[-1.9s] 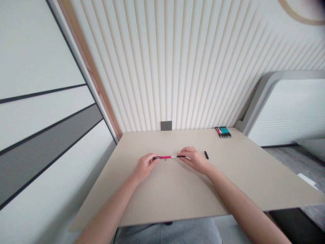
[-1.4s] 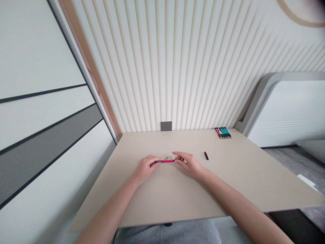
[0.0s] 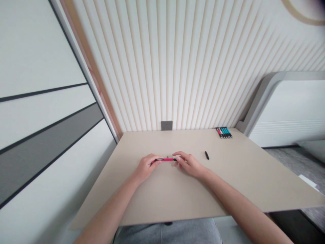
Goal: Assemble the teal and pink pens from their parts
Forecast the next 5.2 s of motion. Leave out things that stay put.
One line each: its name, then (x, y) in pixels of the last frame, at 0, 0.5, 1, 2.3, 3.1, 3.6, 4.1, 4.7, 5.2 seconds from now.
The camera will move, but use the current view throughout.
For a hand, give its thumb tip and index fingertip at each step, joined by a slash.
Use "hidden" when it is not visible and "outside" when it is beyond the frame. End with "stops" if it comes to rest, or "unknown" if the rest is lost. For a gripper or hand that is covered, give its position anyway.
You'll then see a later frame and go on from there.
right hand: (177, 160)/(173, 156) (179, 157)/(181, 168) (179, 157)/(181, 166) (180, 158)/(178, 157) (179, 160)/(177, 156) (180, 158)/(182, 166) (178, 160)/(176, 161) (179, 160)/(183, 172) (179, 161)/(178, 164)

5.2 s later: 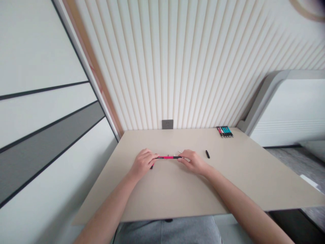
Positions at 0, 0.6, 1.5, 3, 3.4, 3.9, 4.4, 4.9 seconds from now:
pink and black pen: (169, 157) (167, 156) (163, 149) (165, 152) (166, 153) stops
left hand: (158, 159)/(160, 157) (157, 158)/(159, 155) (152, 153)/(154, 151) (155, 155)/(157, 153) (156, 155)/(158, 154) (157, 156)/(158, 154) stops
right hand: (179, 159)/(178, 162) (179, 157)/(178, 160) (169, 159)/(168, 160) (180, 154)/(179, 151) (181, 152)/(179, 154) (181, 152)/(181, 158) (181, 154)/(179, 154) (180, 158)/(178, 157)

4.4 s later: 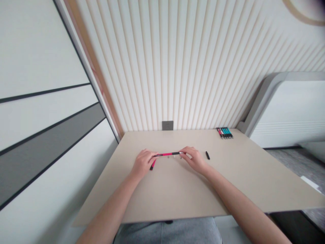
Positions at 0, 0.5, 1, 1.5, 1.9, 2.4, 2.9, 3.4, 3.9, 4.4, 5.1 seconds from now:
pink and black pen: (167, 154) (167, 156) (168, 156) (168, 155) (168, 153) (169, 150) (169, 150) (167, 150) (169, 152) (219, 135) (221, 134)
left hand: (157, 157)/(158, 155) (158, 159)/(159, 157) (158, 158)/(158, 155) (158, 157)/(158, 155) (157, 155)/(159, 149) (157, 155)/(156, 144) (157, 156)/(156, 144) (155, 155)/(153, 143) (154, 152)/(154, 144) (154, 154)/(156, 154) (155, 156)/(157, 156)
right hand: (181, 155)/(179, 155) (180, 159)/(178, 158) (181, 158)/(178, 156) (181, 158)/(178, 156) (180, 157)/(177, 155) (181, 154)/(177, 152) (180, 155)/(177, 152) (177, 155)/(175, 153) (180, 155)/(177, 153) (221, 140)/(222, 141) (223, 141)/(223, 143)

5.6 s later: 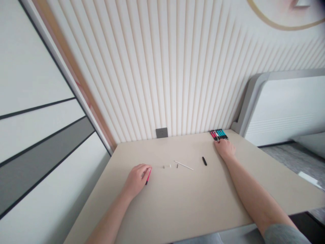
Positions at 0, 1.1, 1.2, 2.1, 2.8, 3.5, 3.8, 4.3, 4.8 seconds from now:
pink pen barrel: (148, 176) (148, 175) (149, 175) (150, 167) (156, 172) (159, 173) (159, 172) (160, 173) (161, 171)
left hand: (150, 169)/(153, 171) (150, 174)/(151, 170) (151, 175)/(151, 169) (150, 169)/(154, 167) (153, 173)/(159, 169) (156, 175)/(160, 172) (156, 174)/(159, 172) (157, 176)/(160, 172) (155, 173)/(156, 171)
right hand: (216, 141)/(219, 145) (218, 142)/(221, 145) (218, 142)/(221, 146) (187, 154)/(187, 155) (174, 165)/(171, 165) (170, 172)/(165, 170) (170, 172)/(166, 171) (169, 174)/(165, 173) (171, 171)/(167, 169)

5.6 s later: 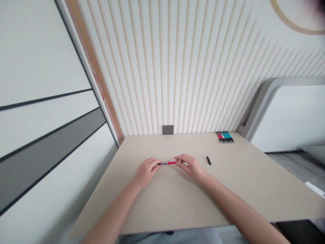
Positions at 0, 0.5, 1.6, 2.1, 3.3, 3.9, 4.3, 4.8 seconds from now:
pink pen barrel: (168, 163) (164, 158) (166, 163) (164, 159) stops
white ink refill: hidden (182, 157) (179, 161) (176, 157) (176, 161) (176, 161) (175, 157) (176, 160)
right hand: (177, 164)/(174, 160) (186, 159)/(185, 160) (183, 158)/(179, 156) (184, 157)/(181, 158) (181, 162)/(180, 162) (180, 163)/(179, 163) (182, 163)/(179, 157) (183, 161)/(182, 163)

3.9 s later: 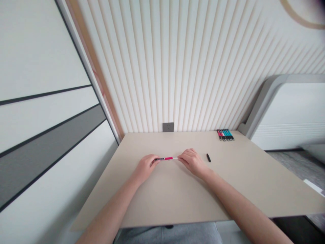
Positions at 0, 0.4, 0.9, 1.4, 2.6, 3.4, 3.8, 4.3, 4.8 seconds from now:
black pen grip section: (208, 157) (208, 157) (208, 157) (208, 157) (208, 157) (206, 155) (205, 153) (188, 153) (185, 156)
right hand: (179, 159)/(178, 160) (182, 159)/(179, 154) (183, 158)/(182, 159) (182, 156)/(180, 155) (180, 158)/(179, 157) (198, 147)/(198, 149) (206, 155)/(204, 153) (188, 154)/(184, 153) (184, 158)/(180, 157)

